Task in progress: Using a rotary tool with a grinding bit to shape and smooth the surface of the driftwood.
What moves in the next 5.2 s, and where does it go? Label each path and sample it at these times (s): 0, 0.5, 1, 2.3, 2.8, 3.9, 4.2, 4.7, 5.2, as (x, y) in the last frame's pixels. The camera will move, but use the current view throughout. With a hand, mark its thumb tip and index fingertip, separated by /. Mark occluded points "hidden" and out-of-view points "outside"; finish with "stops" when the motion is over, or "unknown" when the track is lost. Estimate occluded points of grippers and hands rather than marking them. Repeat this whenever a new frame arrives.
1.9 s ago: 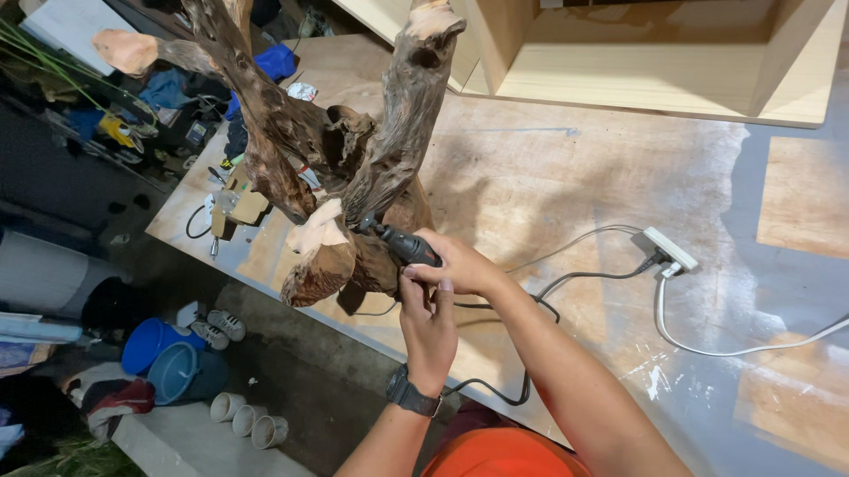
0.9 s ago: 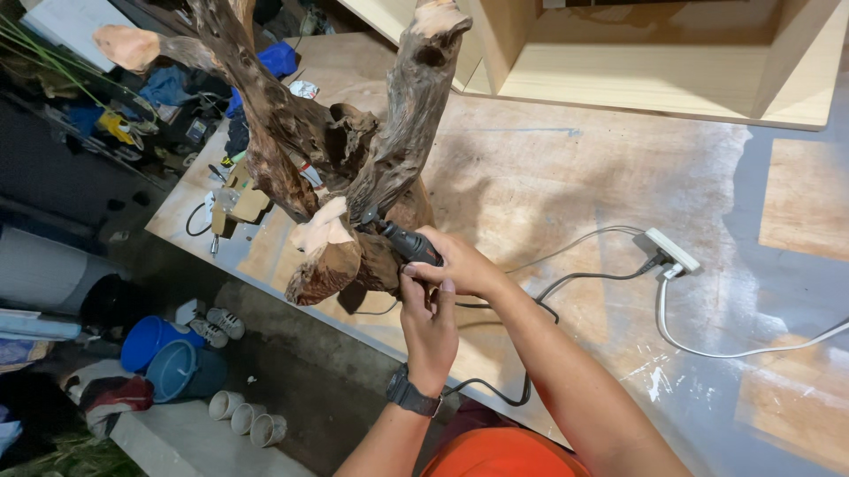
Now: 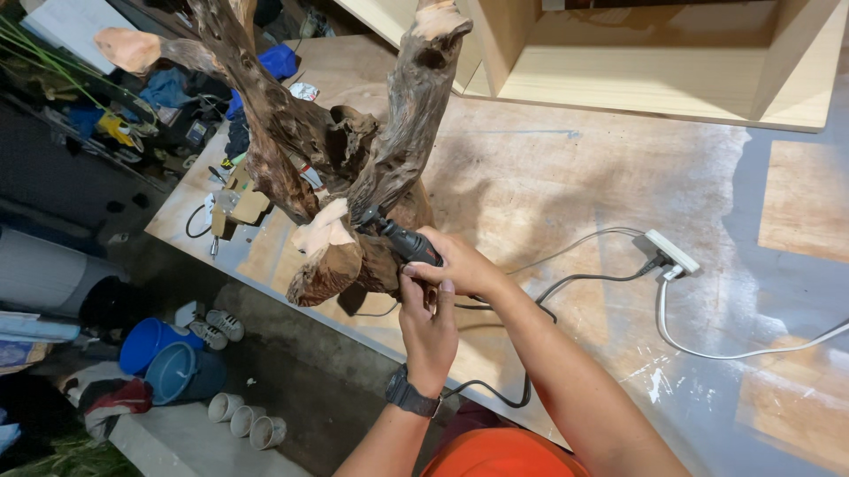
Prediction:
black corded rotary tool: (413, 246) (415, 247) (413, 250) (414, 247) (417, 246) (425, 236) (420, 236) (422, 241) (434, 242)
left hand: (445, 277)/(408, 256) (448, 281)/(409, 259) (449, 283)/(409, 260) (446, 284)/(410, 260) (448, 285)/(410, 261) (458, 274)/(424, 245) (454, 276)/(415, 251) (452, 277)/(405, 252) (444, 263)/(430, 268)
right hand: (408, 267)/(410, 245) (404, 268)/(411, 246) (408, 272)/(409, 249) (407, 269)/(410, 247) (407, 267)/(415, 250) (416, 255)/(421, 228) (411, 258)/(417, 231) (415, 263)/(418, 240) (419, 260)/(424, 230)

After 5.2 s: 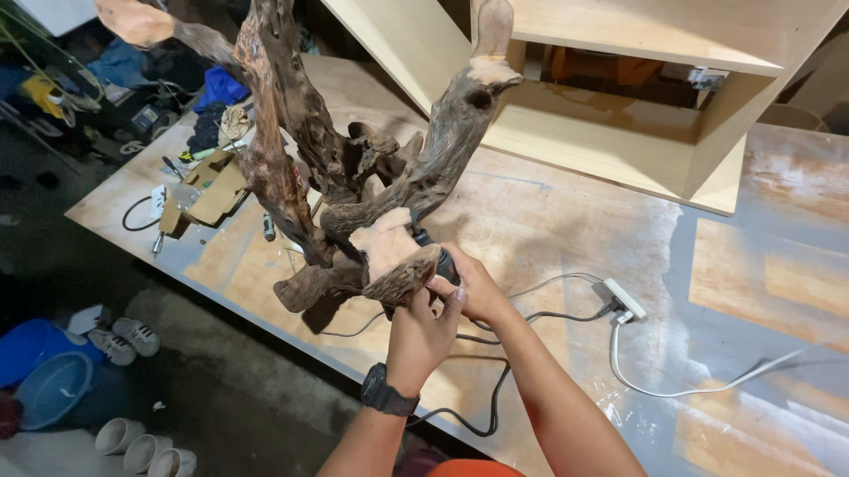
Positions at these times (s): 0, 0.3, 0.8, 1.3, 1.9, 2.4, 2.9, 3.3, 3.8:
black corded rotary tool: (442, 264) (449, 268) (461, 278) (439, 269) (450, 264) (440, 251) (430, 252) (434, 246) (435, 244)
left hand: (457, 284)/(435, 288) (463, 281)/(439, 287) (470, 319)/(447, 294) (469, 309)/(424, 259) (470, 293)/(440, 267) (453, 260)/(430, 250) (444, 262)/(423, 257) (449, 256)/(429, 249) (451, 255)/(435, 247)
right hand: (424, 279)/(429, 252) (425, 277)/(433, 257) (431, 279)/(443, 266) (415, 270)/(429, 245) (431, 291)/(453, 268) (435, 276)/(437, 243) (437, 279)/(432, 247) (437, 271)/(432, 241) (441, 271)/(434, 238)

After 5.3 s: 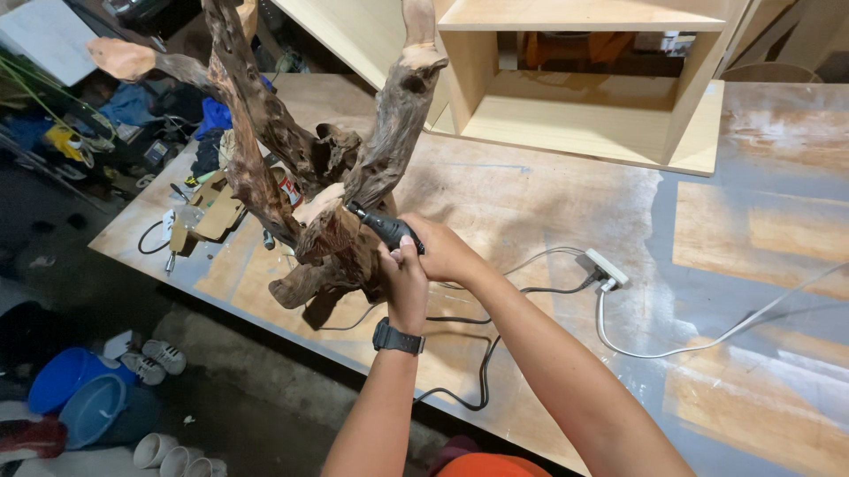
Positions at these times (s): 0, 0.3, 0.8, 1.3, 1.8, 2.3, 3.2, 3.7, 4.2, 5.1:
right hand: (401, 250)/(388, 223) (399, 252)/(390, 224) (400, 252)/(393, 223) (400, 254)/(392, 227) (403, 254)/(391, 226) (401, 254)/(392, 225) (399, 253)/(391, 227) (403, 256)/(399, 226) (404, 258)/(399, 229) (405, 263)/(403, 235)

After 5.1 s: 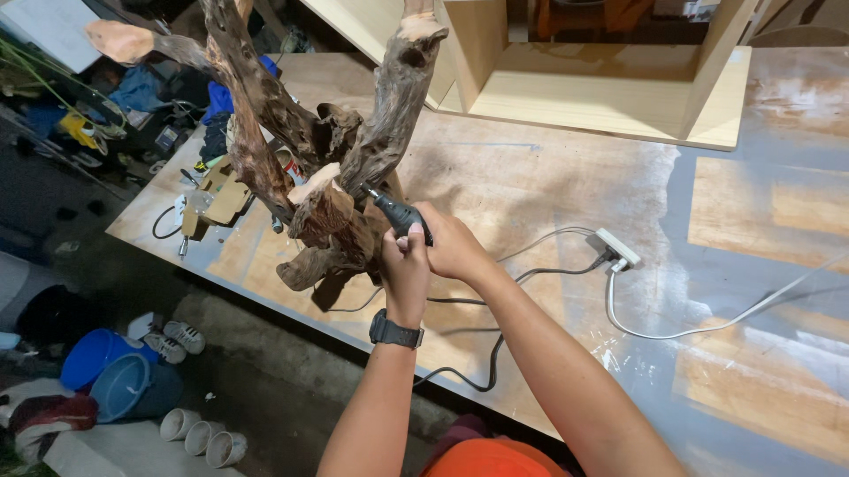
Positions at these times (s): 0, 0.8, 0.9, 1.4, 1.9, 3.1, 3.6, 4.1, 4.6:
black corded rotary tool: (402, 217) (405, 220) (404, 220) (401, 229) (414, 234) (360, 283) (304, 238) (290, 184) (302, 177)
left hand: (417, 227)/(408, 226) (419, 229)/(409, 226) (418, 230)/(407, 226) (415, 240)/(402, 237) (422, 243)/(410, 238) (342, 279)/(362, 295) (279, 271)/(290, 220) (265, 215)/(278, 173) (267, 169)/(302, 157)
right hand: (407, 242)/(404, 215) (411, 242)/(406, 215) (410, 244)/(406, 217) (406, 251)/(401, 225) (411, 259)/(411, 232) (351, 284)/(357, 285) (309, 243)/(326, 230) (284, 183)/(304, 179) (291, 157)/(315, 158)

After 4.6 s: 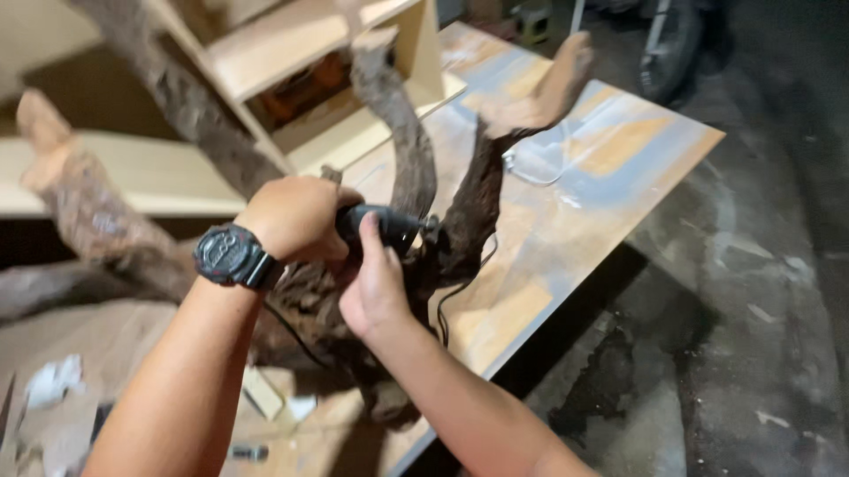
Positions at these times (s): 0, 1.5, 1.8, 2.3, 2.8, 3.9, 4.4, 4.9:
black corded rotary tool: (378, 227) (392, 202) (391, 204) (395, 206) (399, 204) (401, 192) (393, 209) (392, 210)
left hand: (344, 249)/(354, 218) (359, 208)/(362, 190) (351, 209)/(359, 190) (353, 208)/(360, 194) (355, 207)/(361, 191) (362, 205)/(368, 185) (352, 226)/(360, 203) (348, 224)/(362, 201)
right hand: (366, 208)/(353, 219) (383, 179)/(359, 179) (381, 180)/(357, 179) (386, 181)/(359, 184) (389, 182)/(362, 186) (393, 177)/(362, 180) (382, 195)/(353, 199) (381, 195)/(355, 198)

